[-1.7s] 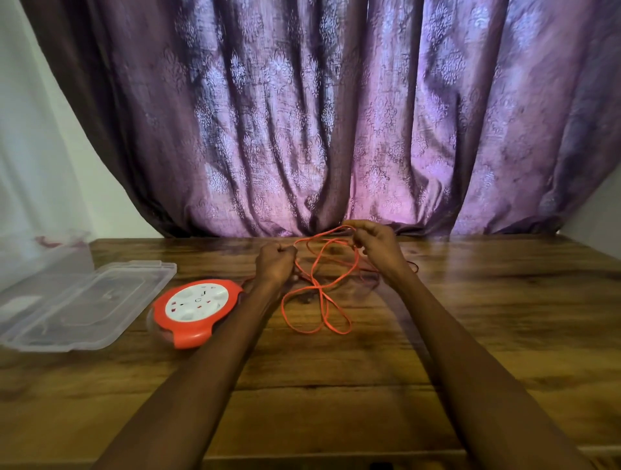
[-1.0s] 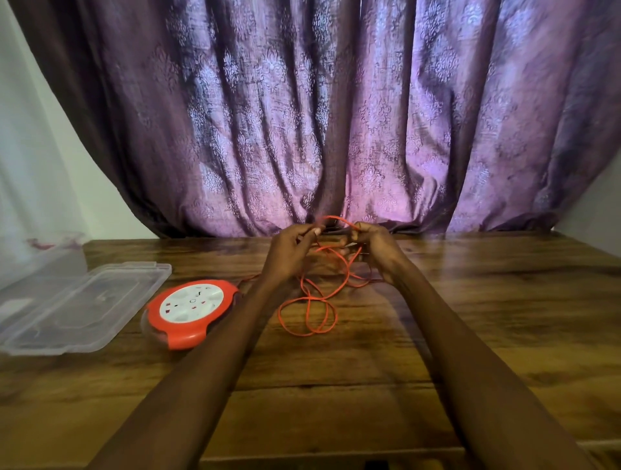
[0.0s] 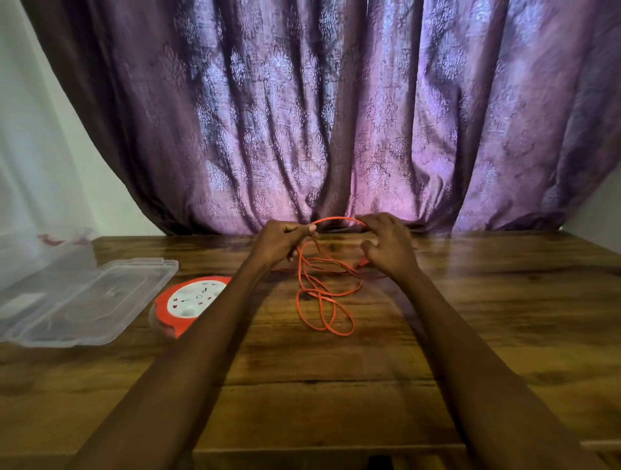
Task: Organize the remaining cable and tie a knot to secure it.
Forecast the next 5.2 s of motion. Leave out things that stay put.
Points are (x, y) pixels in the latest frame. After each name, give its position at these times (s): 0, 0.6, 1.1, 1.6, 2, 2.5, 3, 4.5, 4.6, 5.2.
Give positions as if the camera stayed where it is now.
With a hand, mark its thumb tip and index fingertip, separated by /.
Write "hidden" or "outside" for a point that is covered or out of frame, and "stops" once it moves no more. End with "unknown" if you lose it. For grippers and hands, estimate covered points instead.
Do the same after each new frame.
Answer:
orange cable with plug: (325, 283) (325, 285) (325, 285) (322, 292) (320, 292) (321, 293) (322, 295) (307, 276) stops
left hand: (312, 228)/(316, 238) (303, 230)/(304, 227) (314, 221)/(309, 235) (322, 208)/(315, 214) (322, 230)/(321, 231) (325, 235)/(324, 239) (309, 221)/(313, 232) (269, 238)/(274, 234) (267, 240)/(271, 234) (259, 241)/(264, 237)
right hand: (365, 245)/(359, 221) (374, 217)/(367, 214) (386, 235)/(381, 234) (329, 231)/(331, 203) (344, 215)/(332, 223) (350, 231)/(356, 223) (334, 254)/(343, 248) (382, 231)/(372, 225) (393, 228)/(385, 219) (356, 259)/(349, 243)

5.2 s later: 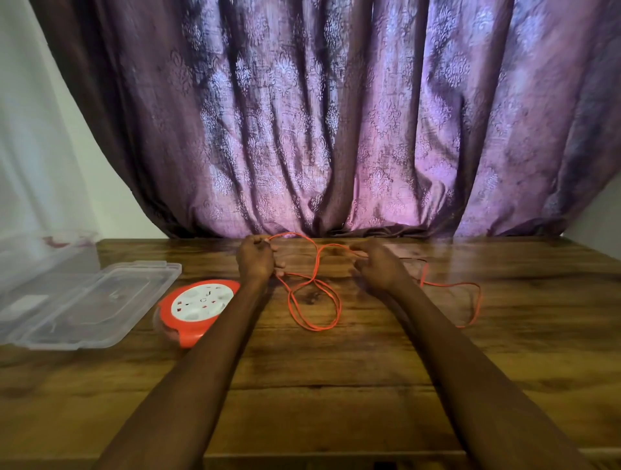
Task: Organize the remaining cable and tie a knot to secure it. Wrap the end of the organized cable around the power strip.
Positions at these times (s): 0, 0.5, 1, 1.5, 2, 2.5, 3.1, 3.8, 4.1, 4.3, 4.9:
round orange and white power strip reel: (199, 307) (199, 307) (199, 307) (199, 307) (199, 307) (199, 307) (199, 307) (204, 310) (212, 313) (241, 293) (293, 239)
orange cable with plug: (313, 278) (313, 279) (351, 282) (345, 284) (346, 300) (347, 306) (343, 280) (405, 257) (446, 267) stops
left hand: (262, 245)/(268, 241) (261, 246)/(267, 240) (256, 246)/(260, 241) (263, 249)/(269, 245) (249, 241)/(257, 233) (263, 245)/(263, 232) (268, 249)/(271, 241) (207, 284)/(187, 284) (211, 286)/(189, 288) (230, 270)/(227, 276) (279, 237)/(279, 241)
right hand: (359, 264)/(352, 248) (347, 247)/(342, 247) (414, 233)/(413, 224) (352, 256)/(353, 248) (357, 279)/(355, 275) (306, 283)/(311, 288) (358, 247)/(351, 255) (281, 287)/(279, 282) (241, 309)/(246, 287) (274, 283)/(273, 263) (319, 244)/(327, 224)

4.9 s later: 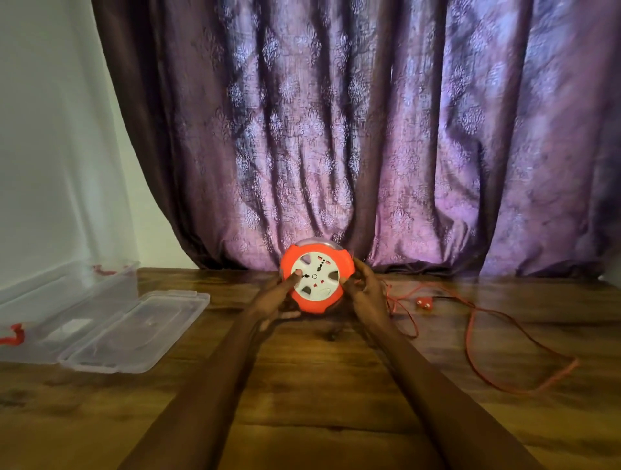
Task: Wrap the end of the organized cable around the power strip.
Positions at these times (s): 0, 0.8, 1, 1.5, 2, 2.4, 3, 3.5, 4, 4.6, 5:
round orange and white power strip reel: (316, 276) (318, 286) (317, 292) (342, 277) (324, 278) (317, 294) (346, 282) (318, 281) (321, 289) (328, 270) (296, 260)
left hand: (303, 272)/(303, 276) (302, 267)/(302, 280) (306, 272)/(304, 281) (330, 284)/(324, 263) (300, 270)/(296, 266) (299, 269)/(302, 272) (336, 295)/(323, 280) (297, 265)/(299, 273) (306, 269)/(303, 277) (316, 272)/(307, 267) (276, 264)/(280, 266)
right hand: (341, 280)/(349, 261) (336, 307)/(313, 284) (331, 307)/(312, 290) (344, 270)/(340, 282) (341, 285)/(344, 291) (328, 312)/(308, 290) (353, 273)/(347, 289) (336, 289)/(331, 274) (333, 304)/(318, 279) (318, 279)/(333, 252) (353, 285)/(353, 261)

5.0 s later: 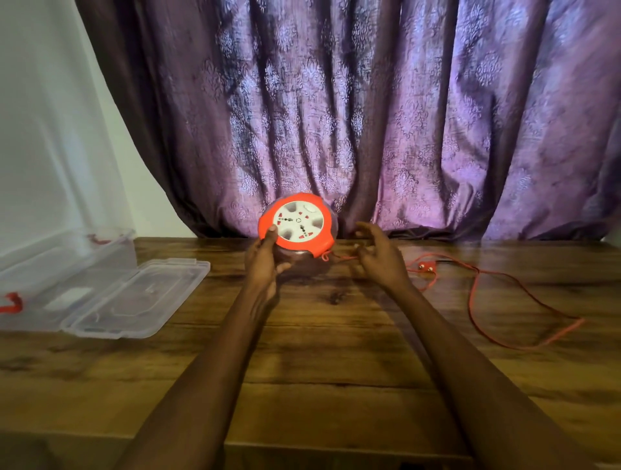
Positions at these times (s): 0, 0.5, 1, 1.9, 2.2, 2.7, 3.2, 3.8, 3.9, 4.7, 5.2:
round orange and white power strip reel: (298, 224) (299, 232) (278, 225) (280, 227) (307, 235) (329, 249) (332, 242) (315, 260) (315, 261) (335, 243) (321, 245)
orange cable with plug: (476, 272) (456, 263) (451, 274) (460, 265) (474, 277) stops
left hand: (277, 229)/(281, 231) (275, 232)/(281, 237) (259, 231)/(263, 233) (261, 228)/(264, 231) (286, 232)/(288, 230) (313, 237)/(316, 236) (319, 237)/(314, 235) (303, 242)/(304, 242) (301, 240)/(303, 241) (320, 240)/(313, 222) (301, 234)/(303, 234)
right hand: (357, 250)/(356, 226) (344, 258)/(340, 257) (351, 272)/(348, 260) (357, 272)/(349, 268) (356, 251)/(341, 231) (337, 266)/(326, 236) (349, 238)/(350, 246) (341, 283)/(309, 269) (339, 289)/(309, 269) (325, 249)/(343, 228) (343, 250)/(343, 244)

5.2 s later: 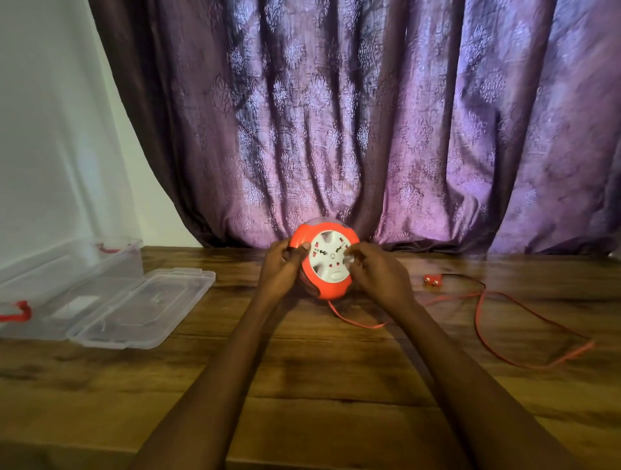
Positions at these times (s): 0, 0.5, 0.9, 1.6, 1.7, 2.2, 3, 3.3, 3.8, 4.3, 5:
round orange and white power strip reel: (326, 257) (327, 268) (345, 259) (319, 277) (321, 276) (346, 259) (314, 273) (324, 268) (333, 260) (352, 252) (317, 267)
orange cable with plug: (482, 294) (482, 294) (482, 294) (482, 294) (482, 294) (414, 297) (349, 334) (334, 331) (327, 319) (356, 326) (351, 320)
left hand: (306, 245)/(309, 246) (314, 249)/(315, 254) (330, 256)/(324, 238) (311, 253)/(310, 259) (311, 250)/(312, 254) (331, 257)/(326, 239) (306, 243)/(305, 252) (310, 243)/(312, 251) (327, 254)/(311, 254) (340, 258)/(335, 249) (301, 239)/(304, 252)
right hand: (348, 262)/(348, 256) (335, 285)/(325, 255) (349, 248)/(344, 264) (326, 312)/(312, 281) (332, 296)/(315, 272) (344, 248)/(344, 265) (325, 290)/(304, 277) (327, 285)/(320, 253) (326, 271)/(340, 235) (348, 245)/(349, 256) (335, 278)/(321, 270)

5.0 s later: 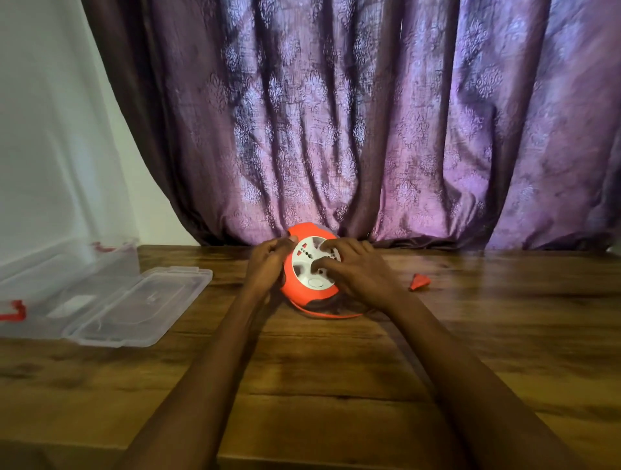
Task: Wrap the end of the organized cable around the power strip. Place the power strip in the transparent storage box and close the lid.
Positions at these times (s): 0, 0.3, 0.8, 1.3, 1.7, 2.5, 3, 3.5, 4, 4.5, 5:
round orange and white power strip reel: (313, 265) (317, 271) (336, 249) (348, 255) (319, 256) (324, 263) (325, 263) (326, 260) (241, 250) (200, 277) (249, 254)
orange cable with plug: (342, 317) (347, 324) (405, 288) (357, 301) (336, 309) (302, 313) (307, 313) (312, 311) (264, 302) (222, 325) (265, 300)
transparent storage box with red handles: (68, 287) (68, 287) (68, 287) (68, 287) (68, 287) (68, 287) (68, 287) (68, 287) (68, 287) (68, 287) (74, 239)
left hand: (297, 237)/(300, 250) (304, 244)/(306, 253) (317, 241)/(318, 244) (331, 255)/(327, 246) (301, 238)/(303, 248) (309, 237)/(306, 253) (305, 239)/(309, 253) (303, 241)/(309, 252) (213, 251)/(223, 254) (63, 297)/(17, 283) (61, 257)/(43, 256)
right hand: (331, 276)/(317, 267) (335, 282)/(312, 272) (325, 258)/(340, 225) (345, 245)/(345, 262) (341, 262)/(333, 253) (336, 283)/(320, 254) (335, 279)/(320, 249) (351, 249)/(348, 258) (271, 249)/(261, 257) (224, 272)/(223, 271) (274, 255)/(266, 259)

